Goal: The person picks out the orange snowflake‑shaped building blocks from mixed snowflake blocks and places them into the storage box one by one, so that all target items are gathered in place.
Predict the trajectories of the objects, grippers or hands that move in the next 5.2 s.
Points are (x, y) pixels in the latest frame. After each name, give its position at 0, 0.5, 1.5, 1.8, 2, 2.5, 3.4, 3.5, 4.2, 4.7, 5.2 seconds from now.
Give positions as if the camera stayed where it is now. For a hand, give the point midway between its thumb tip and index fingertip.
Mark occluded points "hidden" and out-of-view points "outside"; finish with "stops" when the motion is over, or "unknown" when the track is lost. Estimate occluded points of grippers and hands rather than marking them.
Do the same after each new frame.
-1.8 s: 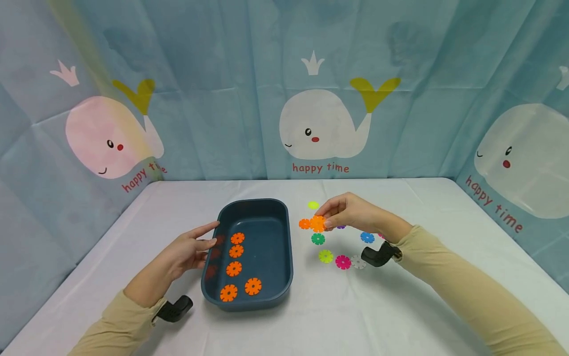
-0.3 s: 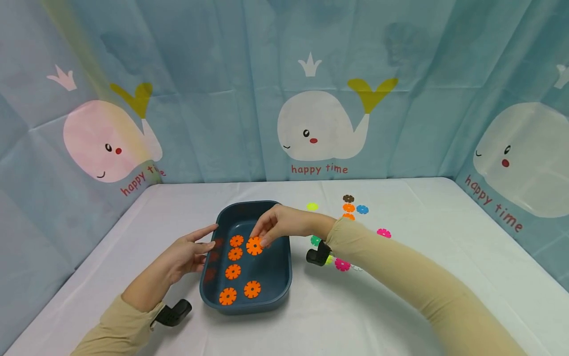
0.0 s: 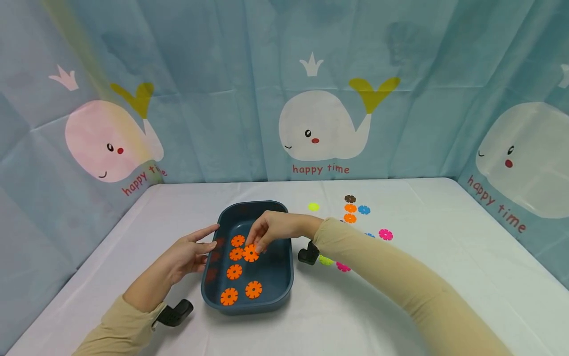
orange snowflake block: (252, 253) (252, 260) (253, 270) stops
right hand: (245, 251) (244, 258) (237, 254) (244, 237) (257, 233) (295, 222) (309, 226) (306, 226) (300, 230) stops

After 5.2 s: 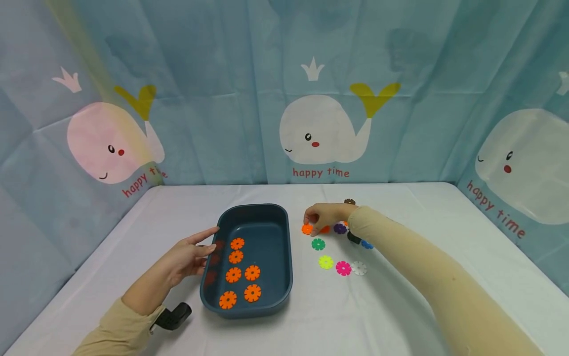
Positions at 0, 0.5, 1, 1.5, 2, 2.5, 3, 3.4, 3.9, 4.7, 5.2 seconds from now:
orange snowflake block: (308, 229) (307, 224) (303, 220) (284, 220) (265, 228) (256, 234) (258, 246) (259, 251) stops
right hand: (303, 233) (303, 228) (297, 225) (278, 225) (259, 232) (251, 238) (251, 250) (252, 254) (246, 247) (268, 220) (295, 217)

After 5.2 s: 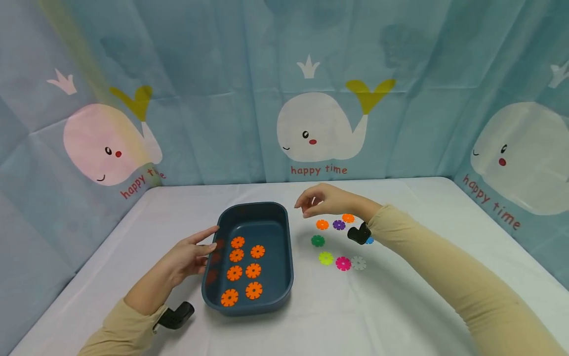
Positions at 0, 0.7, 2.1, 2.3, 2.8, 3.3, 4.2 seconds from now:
right hand: (294, 215) (315, 214) (315, 228) (316, 228) (319, 228) (318, 228) (315, 216)

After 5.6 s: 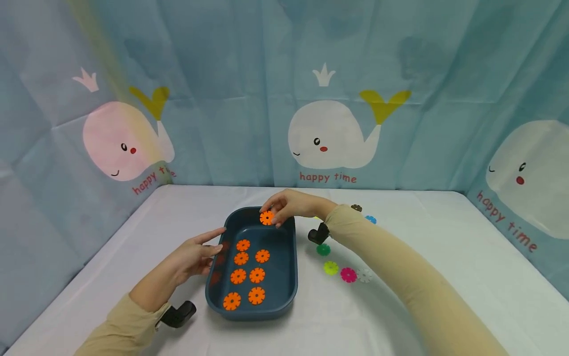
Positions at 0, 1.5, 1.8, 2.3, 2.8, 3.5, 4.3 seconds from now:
orange snowflake block: (268, 218) (264, 238) stops
right hand: (260, 219) (254, 237) (254, 232) (261, 222) (275, 217) (248, 232) (242, 237)

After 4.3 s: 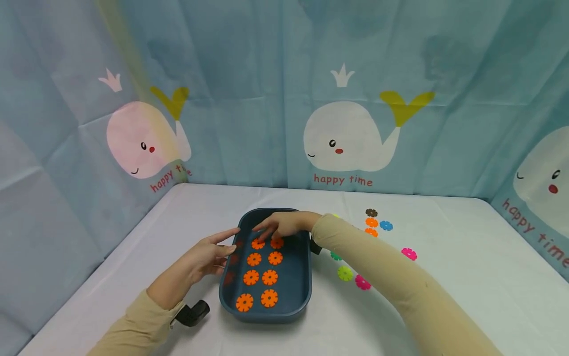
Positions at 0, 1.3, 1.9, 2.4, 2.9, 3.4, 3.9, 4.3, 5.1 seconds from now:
right hand: (255, 238) (311, 226) (351, 214) (375, 218) (376, 220) (370, 221) stops

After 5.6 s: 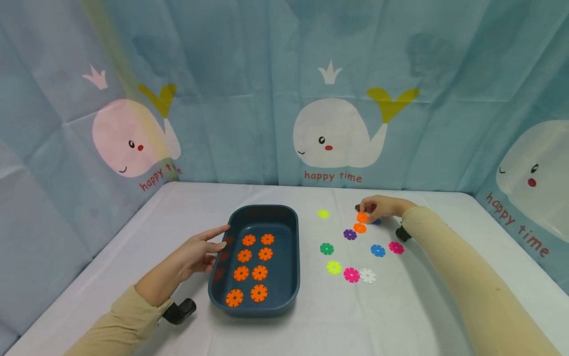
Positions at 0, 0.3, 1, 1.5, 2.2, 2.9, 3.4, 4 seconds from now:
orange snowflake block: (363, 218) (363, 217) (365, 214) (365, 217) (349, 235) (326, 247) (305, 255) (280, 271)
right hand: (359, 219) (360, 219) (358, 214) (360, 219) (346, 234) (321, 248) (300, 255) (273, 273)

